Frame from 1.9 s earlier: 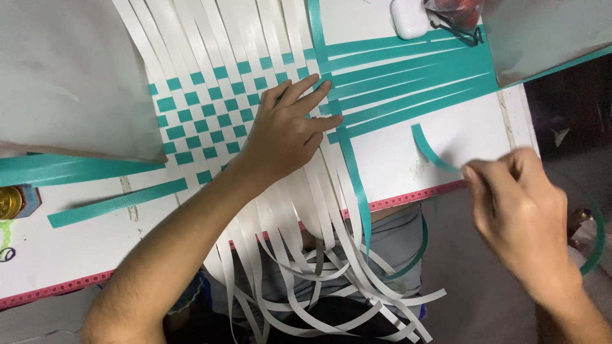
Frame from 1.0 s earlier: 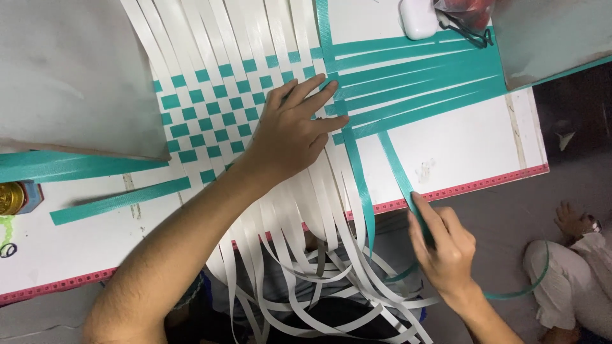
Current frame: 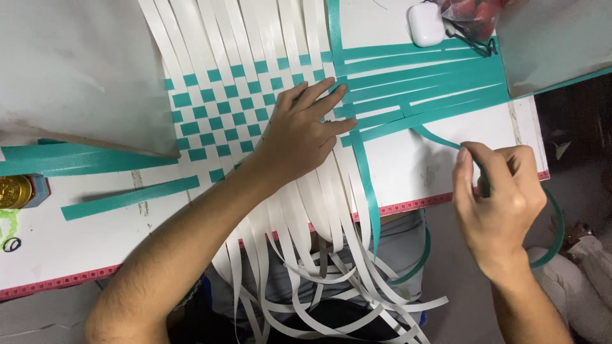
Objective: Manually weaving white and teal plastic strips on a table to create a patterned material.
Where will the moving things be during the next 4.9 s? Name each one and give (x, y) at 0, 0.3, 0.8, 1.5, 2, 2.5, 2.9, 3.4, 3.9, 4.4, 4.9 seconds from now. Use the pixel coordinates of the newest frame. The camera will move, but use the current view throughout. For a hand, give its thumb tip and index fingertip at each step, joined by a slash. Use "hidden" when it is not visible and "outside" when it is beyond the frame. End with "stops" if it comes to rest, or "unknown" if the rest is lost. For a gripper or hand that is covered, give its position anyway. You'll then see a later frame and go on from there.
long teal plastic strip: (455, 145) (467, 133) (472, 133) (477, 117) (438, 150) (429, 163) (444, 145) (439, 127) (410, 157) (403, 157) (413, 142)
left hand: (334, 130)/(356, 123) (334, 131)/(356, 122) (333, 131)/(354, 121) (333, 133)/(355, 123) (332, 135)/(355, 125) (343, 131)/(359, 118) (366, 102)/(373, 104) (367, 105)/(375, 105) (354, 104)/(371, 96) (349, 98)/(367, 98) (344, 98)/(363, 98)
right hand: (470, 150)/(468, 143) (488, 136)/(482, 128) (492, 136)/(486, 129) (497, 116)/(492, 109) (451, 160)/(449, 148) (433, 178)/(432, 156) (452, 156)/(455, 140) (452, 132)/(451, 120) (417, 175)/(421, 155) (414, 183)/(409, 157) (428, 157)/(421, 143)

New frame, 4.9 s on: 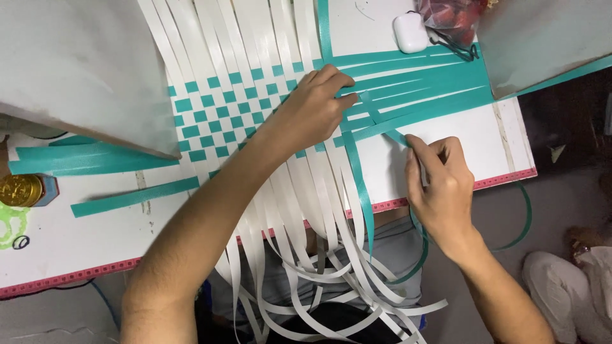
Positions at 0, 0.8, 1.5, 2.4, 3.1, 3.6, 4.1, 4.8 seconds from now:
long teal plastic strip: (402, 140) (395, 134) (374, 149) (393, 181) (385, 195) (380, 196) (379, 186) (403, 201)
left hand: (336, 101)/(353, 101) (339, 99)/(358, 99) (364, 85)/(369, 76) (354, 70)/(357, 65) (347, 64)/(351, 58) (348, 66)/(351, 59) (342, 61)/(343, 52) (338, 57)/(340, 48)
right hand: (415, 153)/(408, 141) (406, 144)/(401, 129) (374, 164)/(375, 141) (356, 92)/(364, 69) (436, 308)/(392, 235) (378, 313)/(369, 274) (390, 262)/(404, 280) unknown

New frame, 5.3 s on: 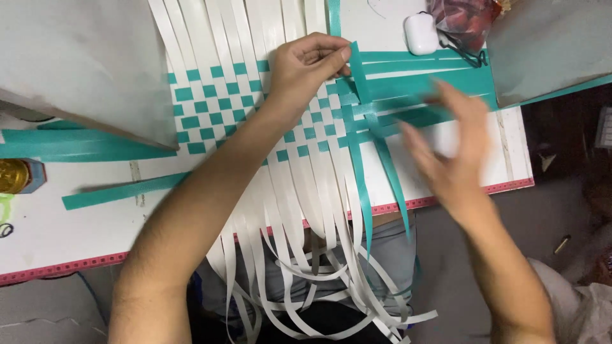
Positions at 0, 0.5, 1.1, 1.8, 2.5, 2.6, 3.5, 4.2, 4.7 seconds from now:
long teal plastic strip: (397, 189) (422, 198) (434, 191) (426, 179) (407, 187) (409, 192) (396, 199) (464, 199) (451, 191)
left hand: (349, 54)/(349, 45) (358, 67)/(358, 67) (338, 83)/(355, 91) (338, 74)/(357, 77) (344, 87)/(362, 74) stops
right hand: (408, 126)/(440, 89) (383, 92)/(371, 65) (400, 97)/(377, 91) (398, 102)/(382, 77) (424, 166)/(432, 170) (424, 192)/(427, 189) (414, 233)/(419, 248) (476, 228)/(498, 232) (457, 215)/(472, 222)

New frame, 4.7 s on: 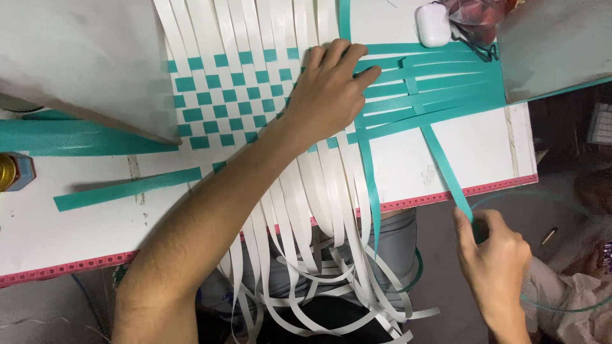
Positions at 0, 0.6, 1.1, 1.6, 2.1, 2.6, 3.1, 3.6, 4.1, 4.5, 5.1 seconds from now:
long teal plastic strip: (456, 191) (490, 166) (421, 192) (452, 197) (465, 191) (463, 192) (482, 178) (489, 177) (488, 176) (481, 178) (407, 188)
left hand: (355, 83)/(373, 70) (355, 85)/(372, 69) (352, 84)/(381, 58) (357, 91)/(377, 70) (357, 89)/(375, 76) (352, 87)/(372, 76) (348, 84)/(367, 76) (350, 84)/(366, 74) (350, 84)/(365, 69) (347, 90)/(365, 64) (346, 97)/(365, 65)
right hand: (462, 215)/(476, 222) (498, 188)/(508, 191) (422, 219)/(427, 211) (454, 231)/(455, 208) (470, 224)/(474, 199) (471, 225)/(472, 197) (491, 208)/(494, 180) (500, 201)/(502, 174) (499, 197)/(500, 171) (485, 196)/(488, 171) (410, 220)/(415, 194)

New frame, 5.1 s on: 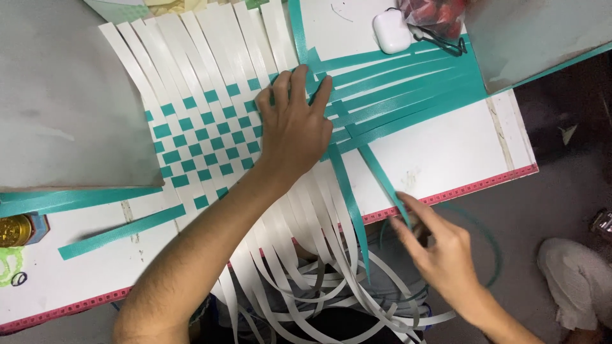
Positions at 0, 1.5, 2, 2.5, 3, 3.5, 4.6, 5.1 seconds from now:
long teal plastic strip: (390, 193) (359, 220) stops
left hand: (316, 112)/(326, 79) (325, 115)/(336, 90) (325, 112)/(323, 90) (339, 113)/(321, 92) (349, 153)/(331, 88) (347, 148)/(332, 82) (340, 133)/(324, 89) (340, 133)/(325, 87)
right hand: (397, 226)/(400, 198) (368, 245)/(365, 262) (369, 246)/(365, 267) (365, 245)/(366, 271) (366, 245)/(363, 267) (367, 243)/(364, 266) (370, 238)/(365, 261) (367, 247)/(365, 262)

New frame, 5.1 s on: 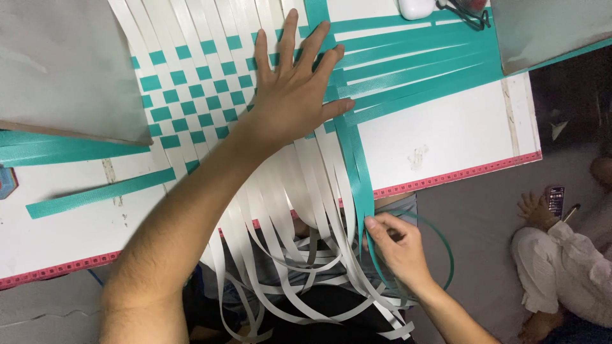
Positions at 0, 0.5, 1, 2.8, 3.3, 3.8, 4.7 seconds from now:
long teal plastic strip: (366, 195) (380, 216) (401, 234) hidden (409, 195) stops
long teal plastic strip: hidden hidden hidden hidden (557, 199) outside (468, 200)
left hand: (352, 102)/(340, 49) (356, 100)/(342, 46) (366, 96)/(352, 44) unknown
right hand: (368, 224)/(364, 239) (393, 281)/(396, 284) (414, 327)/(418, 329) (421, 172)/(422, 173) (595, 240)/(585, 229) (583, 260)/(583, 256) (485, 237)/(483, 214)

